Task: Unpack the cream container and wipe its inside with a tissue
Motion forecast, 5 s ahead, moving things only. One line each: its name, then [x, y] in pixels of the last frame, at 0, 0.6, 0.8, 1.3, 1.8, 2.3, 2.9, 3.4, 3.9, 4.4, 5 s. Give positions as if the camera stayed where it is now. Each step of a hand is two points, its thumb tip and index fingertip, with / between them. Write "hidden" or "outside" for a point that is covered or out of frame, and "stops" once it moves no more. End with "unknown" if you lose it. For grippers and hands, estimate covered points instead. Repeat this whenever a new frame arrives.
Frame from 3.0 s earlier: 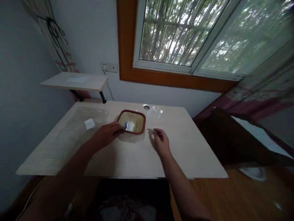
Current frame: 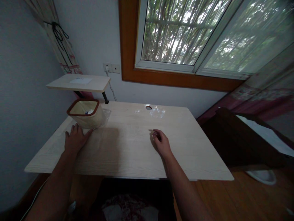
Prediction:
right hand: [155, 136]/[153, 131] [155, 135]/[152, 133] [158, 134]/[152, 138] [149, 124]/[148, 140] [142, 125]/[143, 139] [143, 126]/[145, 140] [143, 126]/[144, 140] [142, 126]/[144, 140] [142, 127]/[144, 141] [147, 121]/[144, 127] [148, 121]/[148, 122]

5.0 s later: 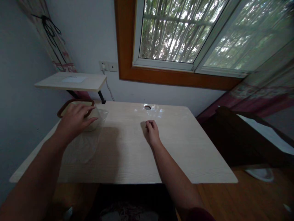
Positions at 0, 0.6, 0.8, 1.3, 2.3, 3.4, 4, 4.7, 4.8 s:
cream container with brown rim: [81, 112] [81, 114] [80, 114] [82, 112] [119, 114] [121, 115] [129, 117] [133, 118] [133, 118]
left hand: [97, 118]/[95, 109] [78, 120]/[79, 119] [78, 120]/[79, 119] [80, 118]/[80, 116] [119, 120]/[119, 119] [109, 120]/[106, 105] [127, 129]/[121, 116] [129, 133]/[123, 119] [129, 134]/[123, 119]
right hand: [147, 122]/[147, 123] [147, 123]/[147, 123] [147, 123]/[147, 123] [146, 123]/[146, 123] [149, 122]/[147, 123] [149, 122]/[147, 123] [147, 126]/[149, 114] [131, 132]/[136, 117] [131, 132]/[135, 118]

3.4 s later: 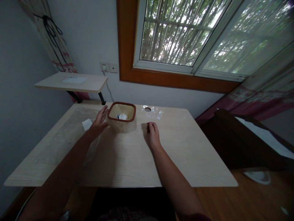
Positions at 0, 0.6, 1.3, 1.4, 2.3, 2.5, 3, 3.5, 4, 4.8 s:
cream container with brown rim: [122, 117] [130, 119] [134, 120] stops
left hand: [109, 121]/[107, 106] [127, 131]/[121, 117] [129, 135]/[123, 121] [129, 136]/[124, 121] [125, 134]/[119, 115] [125, 131]/[120, 113] [129, 130]/[124, 115] [128, 132]/[123, 116] [127, 134]/[122, 117] [126, 134]/[121, 117]
right hand: [150, 124]/[147, 125] [148, 128]/[150, 116] [132, 134]/[137, 118] [132, 135]/[135, 120] [137, 134]/[145, 116] [140, 131]/[150, 114] [136, 131]/[142, 118] [134, 135]/[145, 117] stops

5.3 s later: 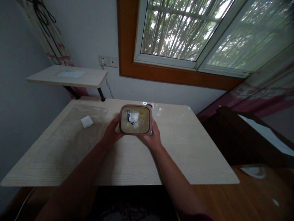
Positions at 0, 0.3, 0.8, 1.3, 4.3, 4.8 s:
left hand: [127, 131]/[121, 115] [126, 131]/[121, 115] [126, 131]/[121, 116] [126, 131]/[121, 116] [118, 128]/[121, 116] [119, 128]/[118, 118]
right hand: [137, 134]/[148, 117] [138, 134]/[148, 117] [138, 134]/[148, 117] [139, 134]/[148, 118] [135, 139]/[142, 122] [136, 138]/[146, 118]

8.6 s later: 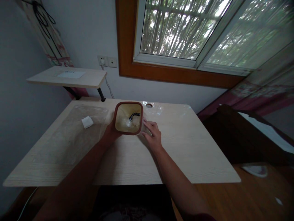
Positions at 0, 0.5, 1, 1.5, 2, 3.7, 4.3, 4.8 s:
cream container with brown rim: [129, 119] [129, 118] [131, 119] [136, 120] [136, 119] [134, 119] stops
left hand: [126, 131]/[117, 114] [127, 128]/[119, 115] [127, 129]/[119, 114] [127, 131]/[124, 116] [130, 130]/[125, 116] [123, 126]/[115, 111] [119, 121]/[121, 120] unknown
right hand: [141, 132]/[144, 122] [143, 131]/[141, 124] [140, 131]/[143, 121] [139, 132]/[145, 120] [139, 132]/[145, 120] [144, 127]/[150, 115] [150, 125]/[151, 116] [148, 125]/[151, 117]

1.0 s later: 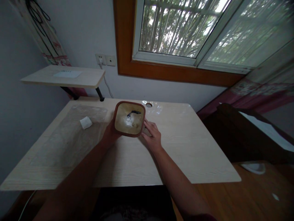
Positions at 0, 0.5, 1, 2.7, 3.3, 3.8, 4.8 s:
left hand: [126, 130]/[118, 115] [127, 131]/[123, 117] [129, 130]/[124, 116] [123, 126]/[113, 111] [118, 122]/[120, 120] unknown
right hand: [140, 132]/[143, 122] [138, 133]/[145, 120] [139, 133]/[144, 121] [144, 128]/[149, 115] [150, 126]/[150, 117] [148, 126]/[151, 117] [140, 130]/[147, 116]

